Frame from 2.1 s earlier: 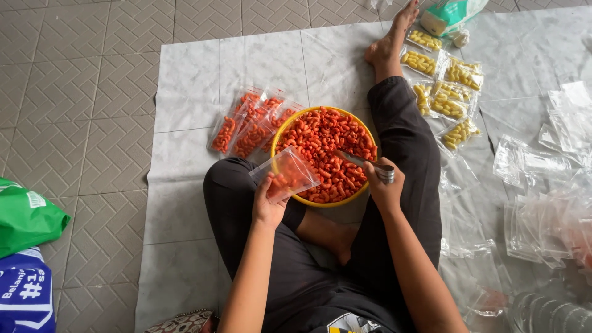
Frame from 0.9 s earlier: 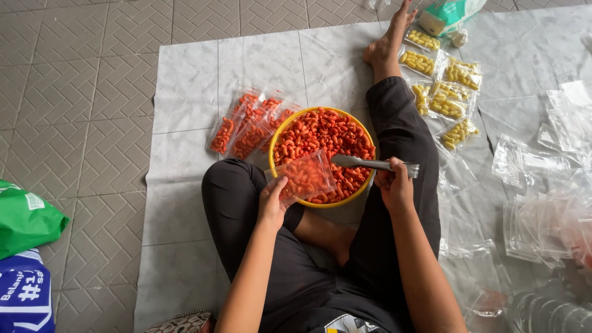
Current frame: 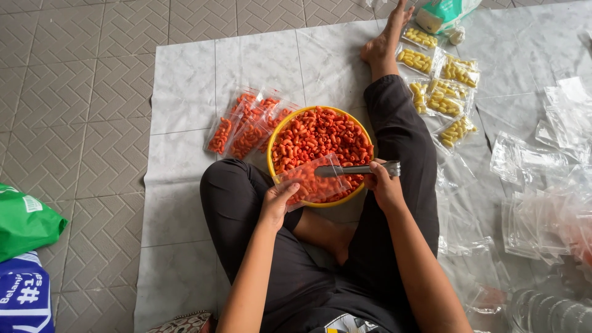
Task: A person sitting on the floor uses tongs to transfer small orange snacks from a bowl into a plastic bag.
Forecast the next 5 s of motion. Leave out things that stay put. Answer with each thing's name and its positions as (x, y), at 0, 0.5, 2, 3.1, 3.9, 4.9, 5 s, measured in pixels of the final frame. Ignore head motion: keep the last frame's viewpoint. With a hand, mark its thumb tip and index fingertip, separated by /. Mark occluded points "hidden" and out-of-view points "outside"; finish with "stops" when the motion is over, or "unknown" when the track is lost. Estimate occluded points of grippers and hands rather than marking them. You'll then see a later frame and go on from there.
metal tongs: (357, 170) (336, 177) (356, 179) (354, 181) (353, 179) (351, 174) (351, 174)
clear plastic bag with orange snacks: (313, 181) (300, 180) (314, 182) (317, 187) (314, 183) (306, 182) (308, 182)
left hand: (298, 185)/(298, 180) (291, 183)/(291, 177) (302, 188)/(299, 187) (304, 188)/(304, 196) (297, 186)/(297, 191) (292, 180)/(292, 186) (293, 180)/(293, 186)
right hand: (372, 161)/(375, 175) (346, 175)/(347, 187) (371, 169)/(368, 174) (369, 169)/(366, 181) (371, 170)/(366, 181) (357, 176)/(357, 164) (357, 174)/(359, 168)

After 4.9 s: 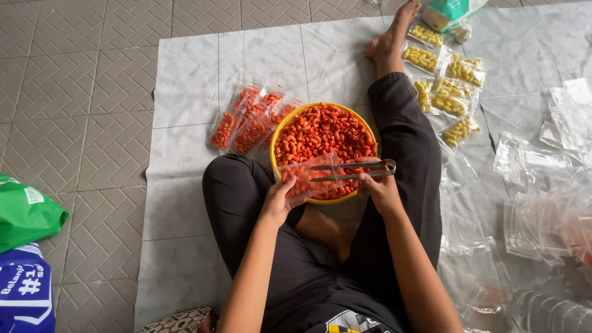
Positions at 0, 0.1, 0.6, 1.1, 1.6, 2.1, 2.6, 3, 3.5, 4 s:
metal tongs: (353, 171) (354, 170) (354, 170) (357, 169) (356, 175) (354, 173) (348, 172) (354, 173) (378, 164) (375, 155)
clear plastic bag with orange snacks: (308, 178) (310, 178) (309, 176) (311, 176) (319, 185) (315, 180) (316, 181) (315, 180) (313, 176) (280, 160)
left hand: (294, 176)/(294, 182) (295, 176)/(295, 182) (294, 176)/(292, 182) (296, 177)/(295, 182) (312, 190)/(309, 185) (310, 185)/(305, 177) (311, 186)/(306, 177) (310, 183)/(303, 175) (307, 182)/(303, 178) (268, 165)/(272, 161)
right hand: (360, 173)/(360, 161) (360, 171)/(362, 165) (362, 168)/(361, 167) (364, 167)/(365, 166) (360, 171)/(361, 168) (358, 169)/(360, 169) (349, 167)/(353, 177) (360, 165)/(359, 169) (394, 158)/(387, 154) (359, 161)/(377, 146)

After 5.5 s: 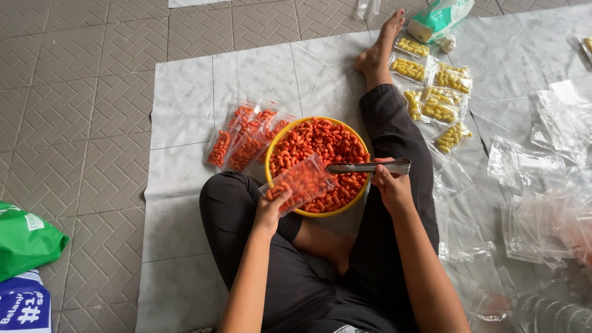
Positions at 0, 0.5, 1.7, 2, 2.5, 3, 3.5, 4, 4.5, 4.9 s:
metal tongs: (368, 167) (362, 173) (348, 178) (350, 179) (347, 180) (368, 156) (363, 153) (365, 160) (346, 172) (343, 173)
clear plastic bag with orange snacks: (299, 184) (306, 188) (307, 189) (307, 189) (308, 189) (285, 175) (291, 177) (294, 178) (304, 186) (303, 186)
left hand: (290, 189)/(285, 192) (300, 194)/(296, 193) (301, 193)/(296, 194) (301, 192)/(296, 191) (306, 197)/(298, 180) (282, 182)/(274, 185) (288, 183)/(280, 186) (291, 184)/(283, 186) (303, 189)/(294, 183) (300, 191)/(292, 184)
right hand: (379, 165)/(375, 158) (370, 170)/(368, 164) (356, 174)/(357, 177) (357, 174)/(358, 173) (352, 175)/(356, 179) (372, 156)/(379, 152) (359, 152)/(370, 150) (378, 156)/(373, 154) (355, 168)/(357, 174) (352, 168)/(359, 178)

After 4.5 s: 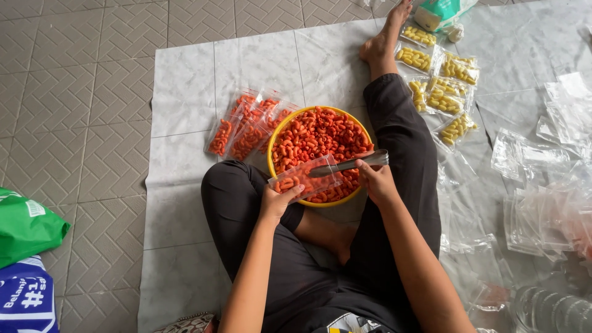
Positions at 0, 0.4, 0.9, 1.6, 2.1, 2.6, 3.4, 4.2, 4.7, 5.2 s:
metal tongs: (349, 165) (346, 166) (357, 166) (351, 167) (345, 172) (367, 151) (365, 155) (353, 163) (336, 166) (347, 165)
clear plastic bag with orange snacks: (305, 179) (305, 179) (306, 179) (306, 181) (307, 182) (292, 170) (287, 169) (299, 178) stops
left hand: (304, 182)/(296, 176) (302, 184)/(294, 176) (303, 186)/(294, 179) (301, 186)/(296, 181) (302, 189)/(295, 182) (290, 176)/(282, 178) (286, 175)/(277, 178) (297, 185)/(290, 183) stops
right hand: (358, 160)/(360, 167) (354, 160)/(362, 171) (365, 156)/(365, 156) (359, 159)/(360, 164) (348, 164)/(356, 176) (380, 151)/(376, 146) (369, 151)/(374, 150) (364, 156)/(365, 162) (343, 160)/(352, 177) (357, 159)/(359, 171)

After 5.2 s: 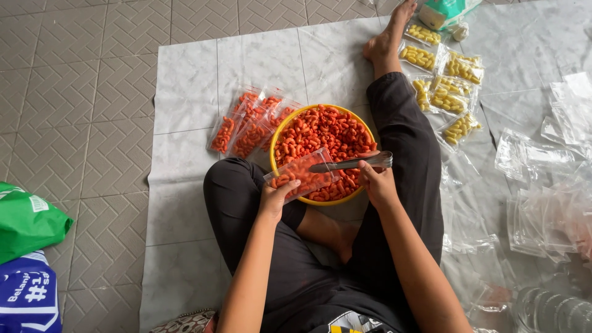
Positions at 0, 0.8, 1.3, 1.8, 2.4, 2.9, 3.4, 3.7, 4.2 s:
metal tongs: (351, 164) (360, 163) (344, 167) (358, 159) (360, 149) (369, 157) (380, 155) (380, 156) (370, 161)
clear plastic bag with orange snacks: (302, 174) (306, 176) (304, 175) (297, 172) (291, 171) (287, 168) (306, 181) (301, 175) (300, 177)
left hand: (300, 179)/(293, 179) (302, 181)/(295, 182) (301, 179)/(292, 180) (291, 171)/(286, 176) (281, 172)/(276, 179) (277, 169)/(272, 176) (297, 180)/(290, 181) (293, 175)/(288, 178) (292, 175)/(286, 181)
right hand: (360, 157)/(362, 169) (369, 156)/(370, 160) (352, 159)/(357, 178) (372, 151)/(369, 167) (353, 151)/(366, 144) (355, 159)/(371, 152) (395, 155)/(390, 149) (398, 152)/(391, 144) (380, 159)/(380, 147)

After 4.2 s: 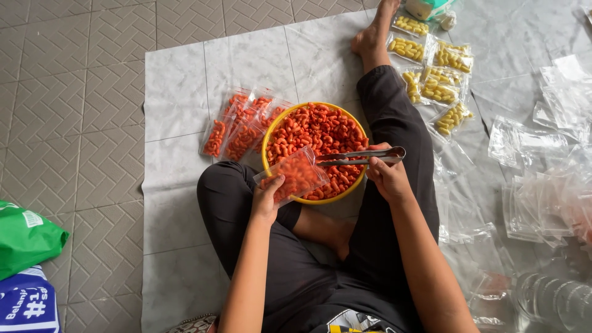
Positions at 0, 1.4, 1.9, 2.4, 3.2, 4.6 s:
metal tongs: (361, 157) (333, 168) (336, 167) (345, 169) (343, 172) (339, 168)
left hand: (284, 174)/(278, 181) (291, 175)/(284, 178) (287, 174)/(280, 180) (289, 178)/(284, 178) (299, 186)/(287, 176) (291, 180)/(284, 178)
right hand: (371, 155)/(371, 143) (339, 172)/(343, 160) (343, 171)/(346, 160) (353, 168)/(355, 162) (347, 167)/(351, 169) (344, 162)/(350, 175)

